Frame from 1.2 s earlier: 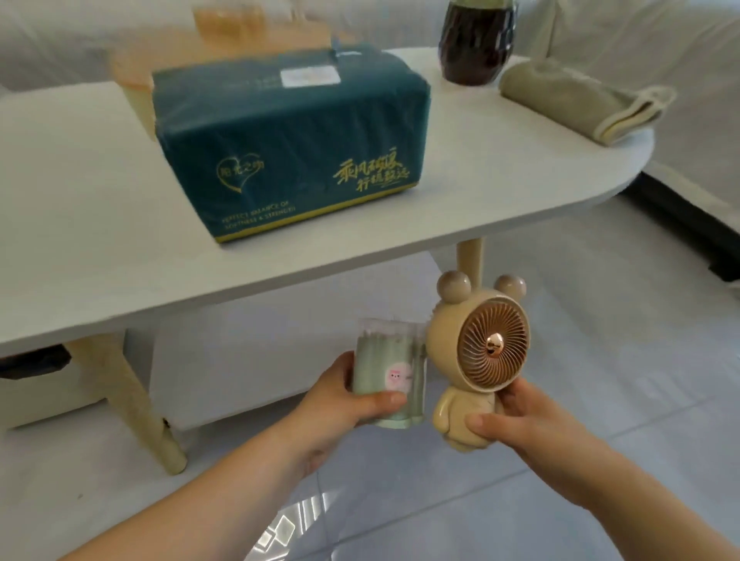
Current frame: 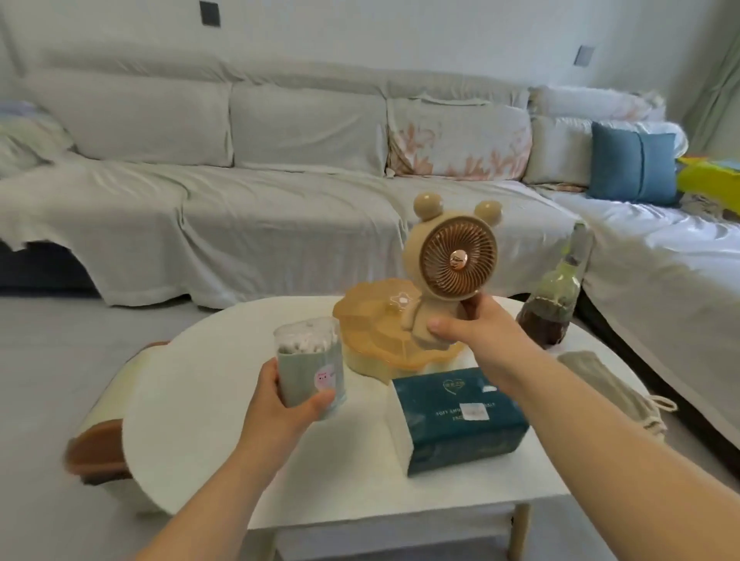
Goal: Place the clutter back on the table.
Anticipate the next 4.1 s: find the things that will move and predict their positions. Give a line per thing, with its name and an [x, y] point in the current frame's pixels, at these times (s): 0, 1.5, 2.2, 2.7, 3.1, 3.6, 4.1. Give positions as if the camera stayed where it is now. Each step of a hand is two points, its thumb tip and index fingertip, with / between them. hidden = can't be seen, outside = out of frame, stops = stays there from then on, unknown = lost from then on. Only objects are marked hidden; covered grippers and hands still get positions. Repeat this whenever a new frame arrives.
beige bear-shaped mini fan: [449, 272] [192, 307] [189, 313] stops
clear cotton swab container: [310, 367] [168, 382] stops
dark green tissue pack: [457, 419] [457, 419] [457, 419] [457, 419] [450, 414] [471, 402] [527, 330]
left hand: [333, 387]/[300, 353] [194, 393]/[144, 378] [196, 392]/[124, 368] [345, 418]/[316, 375] [439, 466]/[395, 391] [443, 417]/[436, 370] [423, 306]/[405, 276]
right hand: [423, 323]/[431, 291] [195, 350]/[197, 320] [259, 318]/[268, 287] [442, 331]/[449, 298] [469, 399]/[477, 353] [497, 429]/[505, 367] [523, 352]/[568, 324]

